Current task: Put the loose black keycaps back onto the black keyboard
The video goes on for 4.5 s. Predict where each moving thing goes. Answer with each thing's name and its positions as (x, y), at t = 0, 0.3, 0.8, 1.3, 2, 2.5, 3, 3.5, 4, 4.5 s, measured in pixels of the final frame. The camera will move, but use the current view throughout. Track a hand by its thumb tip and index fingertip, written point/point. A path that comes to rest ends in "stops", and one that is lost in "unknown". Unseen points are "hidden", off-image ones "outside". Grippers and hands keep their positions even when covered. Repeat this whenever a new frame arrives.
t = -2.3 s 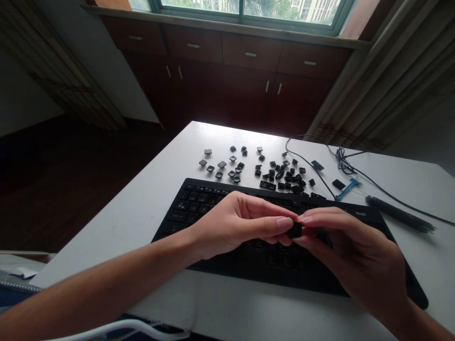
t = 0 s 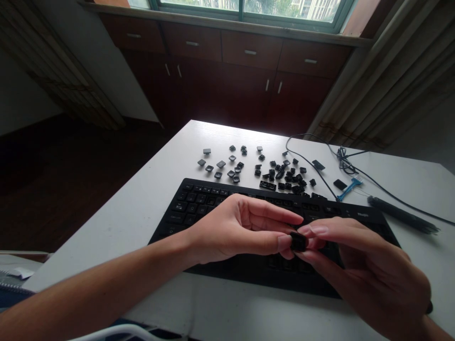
small black keycap: (299, 242) (298, 243) (298, 243) (298, 243) (298, 244) (298, 242) (306, 231) (302, 239) (301, 238) (333, 195)
left hand: (293, 245)/(304, 221) (294, 246)/(303, 224) (294, 246)/(305, 224) (293, 248)/(304, 225) (292, 245)/(306, 226) (292, 243)/(305, 226) (298, 228)/(306, 231) (303, 249)/(299, 246) (301, 246)/(299, 242) (288, 219)/(291, 217)
right hand: (311, 258)/(316, 238) (311, 257)/(316, 239) (311, 260)/(315, 241) (312, 259)/(316, 242) (311, 259)/(313, 242) (308, 254)/(306, 240) (308, 243)/(307, 225) (304, 253)/(300, 226) (299, 257)/(306, 223) (334, 208)/(335, 192)

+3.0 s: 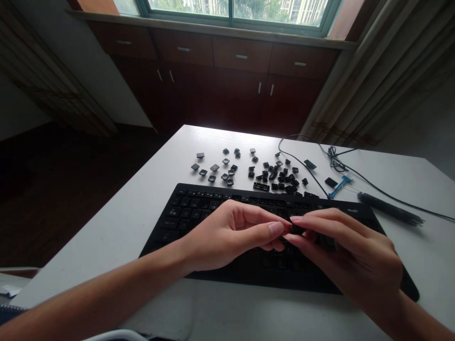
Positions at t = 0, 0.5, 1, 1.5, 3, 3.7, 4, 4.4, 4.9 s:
small black keycap: (296, 229) (292, 238) (291, 237) (321, 194) (299, 224) (298, 224) hidden hidden hidden
left hand: (288, 227)/(297, 229) (293, 247)/(290, 245) (291, 245)/(290, 241) (278, 219)/(282, 217) (278, 216)/(270, 224) (279, 218)/(270, 226) (276, 219)/(270, 224) (274, 210)/(267, 217) (275, 211)/(267, 219)
right hand: (299, 241)/(296, 223) (295, 251)/(288, 225) (290, 255)/(294, 222) (323, 206)/(323, 190) (314, 240)/(311, 241) (314, 240)/(303, 236) (325, 196)/(312, 196) (278, 182)/(276, 185) (275, 185)/(273, 186)

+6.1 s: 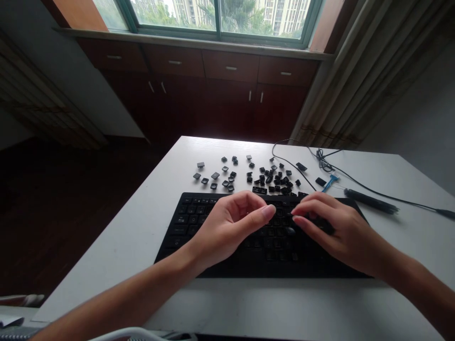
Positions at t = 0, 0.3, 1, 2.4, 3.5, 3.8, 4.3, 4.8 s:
left hand: (275, 210)/(268, 219) (278, 216)/(270, 222) (279, 217)/(271, 223) (308, 297)/(280, 288) (290, 249)/(272, 248) (296, 268)/(278, 263) (298, 276)/(280, 272) (300, 280)/(282, 276)
right hand: (299, 223)/(293, 218) (304, 244)/(290, 234) (306, 241)/(292, 235) (266, 199)/(270, 204) (310, 175)/(311, 173) (310, 183)/(305, 181) (296, 181)/(289, 178) (282, 182)/(283, 182)

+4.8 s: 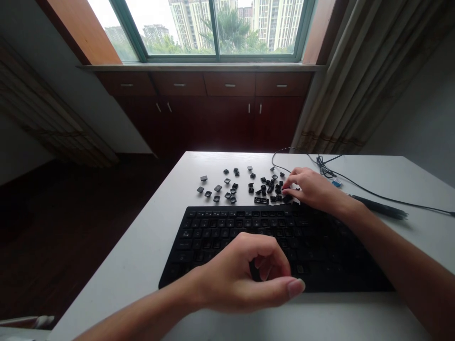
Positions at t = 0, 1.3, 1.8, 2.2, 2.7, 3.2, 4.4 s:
long black keycap: (262, 201) (262, 201) (263, 197) (286, 200) (291, 193) (293, 192) (310, 182)
small black keycap: hidden (239, 196) (243, 200) (247, 204) (249, 206) (249, 205) (243, 201)
left hand: (303, 294)/(285, 289) (242, 202)/(246, 192) (245, 205)/(249, 196) (249, 211)/(254, 200) (251, 212)/(255, 204) (252, 213)/(254, 203) (250, 210)/(245, 199)
right hand: (283, 191)/(284, 191) (266, 197)/(266, 198) (262, 198)/(263, 197) (290, 210)/(284, 195) (297, 192)/(286, 193) (299, 192)/(288, 193) (317, 178)/(310, 185)

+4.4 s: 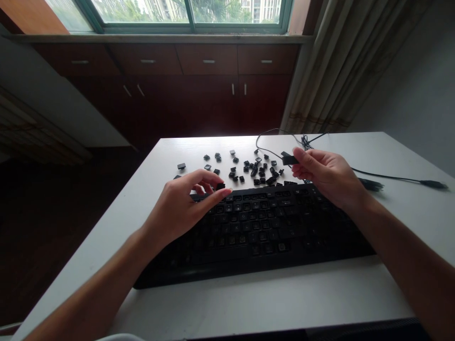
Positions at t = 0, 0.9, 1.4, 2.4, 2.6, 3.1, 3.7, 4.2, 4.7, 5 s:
long black keycap: (290, 160) (279, 168) (283, 172) (307, 236) (302, 230) (289, 221) stops
small black keycap: (220, 187) (223, 189) (224, 188) (227, 192) stops
left hand: (228, 195)/(223, 184) (230, 196)/(224, 186) (230, 196)/(226, 185) (233, 199)/(229, 189) (233, 199)/(229, 189) stops
right hand: (297, 155)/(291, 164) (285, 170)/(282, 162) (281, 175)/(279, 170) (320, 253)/(308, 232) (317, 247)/(301, 231) (319, 231)/(296, 226) (309, 233)/(293, 226) (311, 237)/(294, 231) (312, 231)/(290, 225) (310, 231)/(292, 225)

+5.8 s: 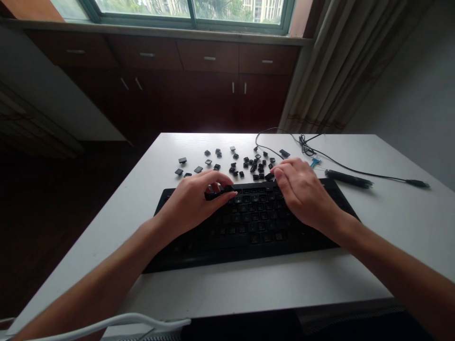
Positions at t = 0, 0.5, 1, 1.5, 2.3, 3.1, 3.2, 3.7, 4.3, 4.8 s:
small black keycap: (228, 189) (228, 189) (228, 188) (219, 174) (185, 145) (196, 150) (198, 151) (204, 162) (216, 172) (233, 192)
wide black keycap: (284, 153) (284, 153) (284, 153) (284, 153) (284, 153) (284, 153) (284, 153) (284, 153) (284, 153) (295, 146)
left hand: (235, 194)/(230, 187) (236, 194)/(232, 188) (232, 193)/(238, 184) (223, 183)/(225, 171) (193, 151)/(186, 142) (204, 157)/(196, 147) (205, 158)/(198, 148) (215, 168)/(202, 155) (220, 180)/(218, 169) (227, 200)/(238, 190)
right hand: (278, 176)/(272, 177) (262, 180)/(260, 179) (290, 151)/(289, 151) (308, 151)/(306, 150) (330, 128)/(334, 162) (343, 119)/(335, 142) (341, 120)/(332, 143) (336, 133)/(333, 143) (293, 153)/(291, 147) (291, 151)/(289, 142)

